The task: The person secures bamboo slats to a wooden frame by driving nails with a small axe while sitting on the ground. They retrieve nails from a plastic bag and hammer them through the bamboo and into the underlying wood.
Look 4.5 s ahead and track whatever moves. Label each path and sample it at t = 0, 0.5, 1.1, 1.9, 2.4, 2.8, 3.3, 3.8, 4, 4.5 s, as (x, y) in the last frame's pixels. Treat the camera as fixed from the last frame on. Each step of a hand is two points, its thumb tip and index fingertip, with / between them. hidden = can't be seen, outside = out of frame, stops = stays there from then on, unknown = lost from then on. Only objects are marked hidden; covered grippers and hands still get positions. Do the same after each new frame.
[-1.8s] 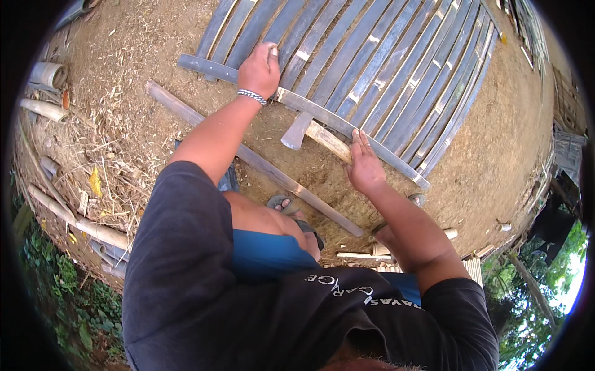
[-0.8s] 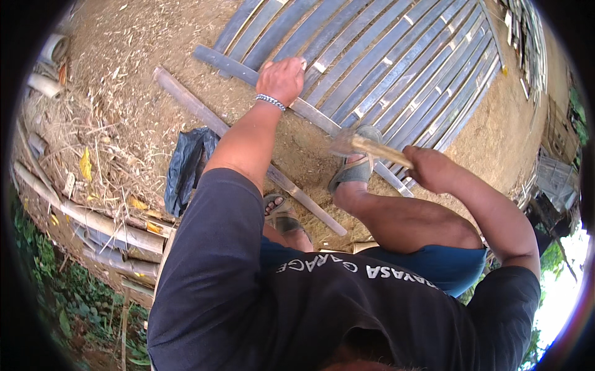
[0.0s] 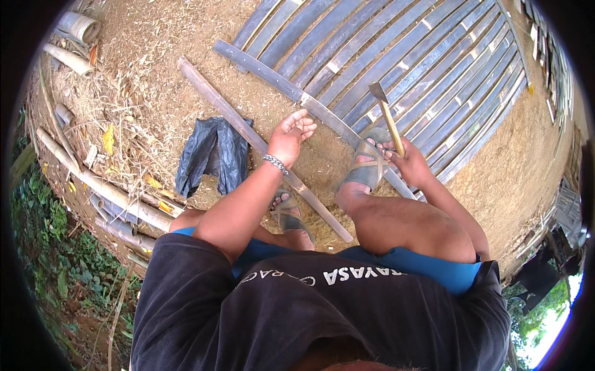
small axe with wooden handle: (389, 120) (390, 120) (382, 123) (373, 128) (367, 130) (367, 130) (372, 126) (368, 131) (361, 125) (357, 118)
small metal nail: hidden (310, 123) (316, 113) (312, 115) (310, 114) (310, 114) (318, 109) stops
left hand: (302, 125)/(305, 111) (311, 123)/(307, 113) (316, 114)/(313, 112) (310, 114)/(307, 113) (309, 113)/(307, 112) (311, 114)/(308, 113) (316, 111)/(314, 108) stops
right hand: (388, 152)/(387, 145) (389, 154)/(388, 146) (386, 158)/(385, 149) (376, 158)/(371, 152) (365, 157)/(363, 157) (366, 157)/(365, 157) (373, 156)/(370, 153) (380, 155)/(377, 141) (381, 146)/(376, 127) (376, 137)/(371, 120)

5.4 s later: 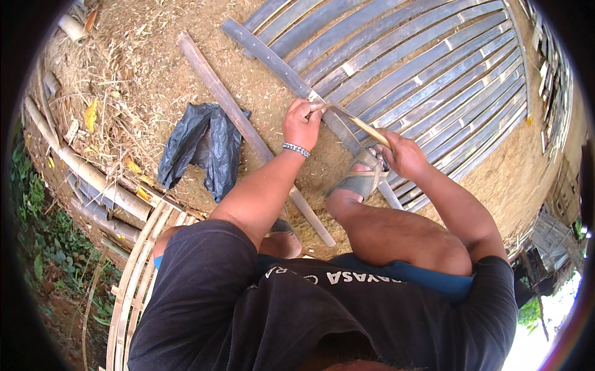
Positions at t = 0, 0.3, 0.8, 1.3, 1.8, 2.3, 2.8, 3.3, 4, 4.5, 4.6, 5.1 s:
small axe with wooden handle: (363, 127) (372, 119) (374, 124) (359, 140) (362, 163) (351, 138) (370, 170) (350, 143) (369, 149) (373, 126) (360, 102) (376, 127)
left hand: (320, 111)/(321, 107) (297, 104)/(295, 96) (304, 54)/(291, 35) (310, 52)/(297, 33) stops
right hand: (382, 148)/(378, 130) (386, 146)/(386, 127) (387, 152)/(386, 133) (387, 159)/(378, 137) (386, 158)/(371, 136) (387, 151)/(374, 133) (386, 148)/(378, 135) (387, 155)/(379, 141) (406, 143)/(396, 133) (389, 98)/(383, 99) (385, 91)/(379, 91) (398, 102)/(386, 102)

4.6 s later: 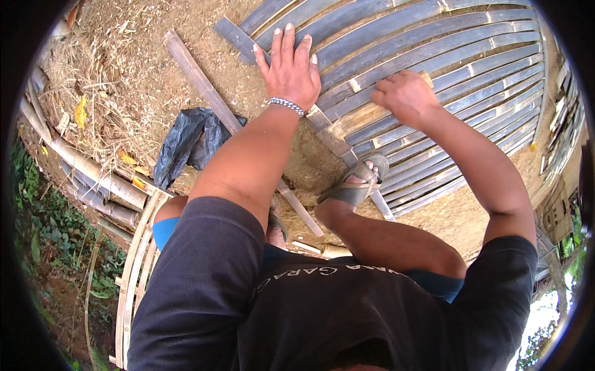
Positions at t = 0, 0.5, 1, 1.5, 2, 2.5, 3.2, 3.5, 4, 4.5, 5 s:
small axe with wooden handle: (363, 117) (375, 146) (359, 150) (380, 163) (351, 128) (368, 161) (437, 189) (441, 230) (357, 180) (376, 190) (363, 191)
right hand: (391, 110)/(385, 109) (402, 124)/(390, 122) (385, 165)/(382, 151) (386, 162)/(388, 148) (380, 154)/(380, 139) (379, 162)/(380, 146) (430, 214)/(439, 206) (424, 256)/(430, 249) (339, 193)/(340, 187) (361, 205)/(364, 200) (351, 209)/(352, 206)

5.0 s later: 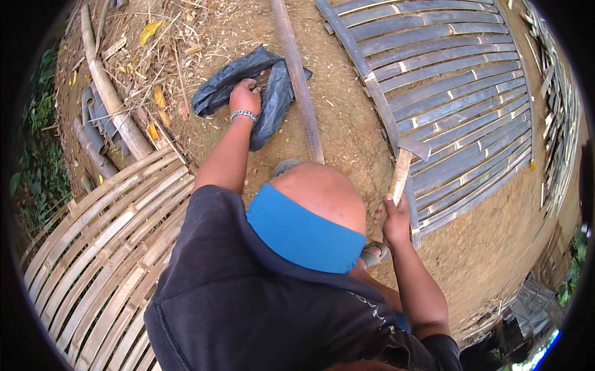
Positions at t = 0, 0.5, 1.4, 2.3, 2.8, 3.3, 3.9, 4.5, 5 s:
small axe with wooden handle: (401, 174) (397, 163) (391, 153) (390, 151) (396, 161) (412, 167) (508, 194) (540, 142) (420, 136)
left hand: (258, 88)/(255, 83) (254, 88)/(251, 88) (258, 92)/(255, 87) (250, 89)/(250, 85) (248, 87)/(248, 85) (254, 95)/(253, 87) (262, 87)/(260, 91) (246, 101)/(247, 100) (318, 62)/(314, 61)
right hand: (387, 195)/(387, 196) (384, 173)/(383, 173) (380, 160)/(381, 160) (376, 162)/(378, 162) (379, 177)/(381, 176) (398, 178)/(398, 178) (494, 212)/(493, 206) (529, 155)/(525, 154) (425, 165)/(430, 152)

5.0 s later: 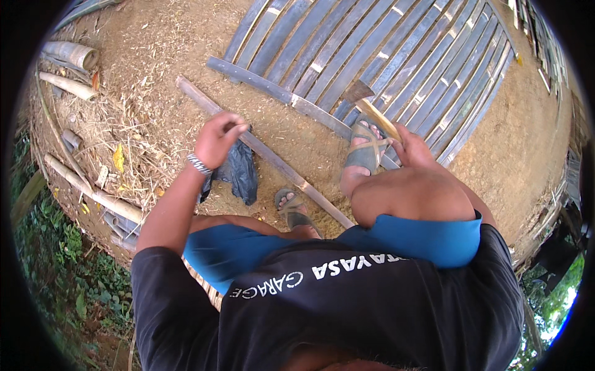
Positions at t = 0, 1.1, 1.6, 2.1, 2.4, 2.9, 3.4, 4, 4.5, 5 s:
small axe with wooden handle: (375, 114) (366, 124) (353, 129) (360, 129) (372, 126) (358, 122) (363, 150) (372, 153) (362, 130) (360, 120)
small metal nail: (248, 128) (322, 116) (319, 118) (322, 118) (321, 114) hidden hidden hidden hidden hidden
left hand: (243, 129)/(241, 128) (320, 119)/(320, 117) (321, 120)/(320, 117) (319, 122)/(321, 117) (288, 93)/(284, 84) (293, 66)/(280, 53) stops
right hand: (392, 140)/(393, 123) (384, 146)/(382, 130) (382, 143)/(372, 126) (389, 137)/(375, 121) (399, 129)/(383, 115) (394, 118)/(370, 106) (389, 122)/(366, 115) (388, 121)/(365, 113) (396, 121)/(375, 110) (384, 128)/(379, 115)

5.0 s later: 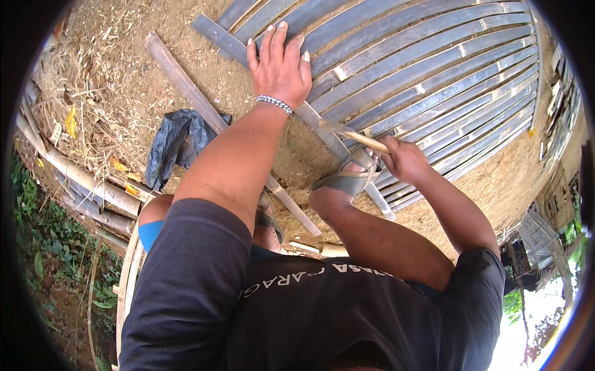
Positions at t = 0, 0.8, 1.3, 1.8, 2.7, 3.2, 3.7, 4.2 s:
small axe with wooden handle: (359, 138) (377, 154) (358, 149) (363, 147) (409, 234) (355, 208) (317, 186) (323, 180)
left hand: (305, 57)/(301, 38) (305, 55)/(302, 37) (305, 56)/(301, 37) (305, 56)/(302, 39) (305, 48)/(301, 33) (286, 39)/(277, 16) (176, 165)/(172, 164) (195, 145)/(182, 136)
right hand: (382, 157)/(382, 142) (382, 158)/(382, 145) (385, 161)/(381, 145) (390, 157)/(386, 148) (406, 253)/(415, 246) (372, 225)/(375, 214) (341, 203)/(340, 188) (345, 197)/(347, 182)

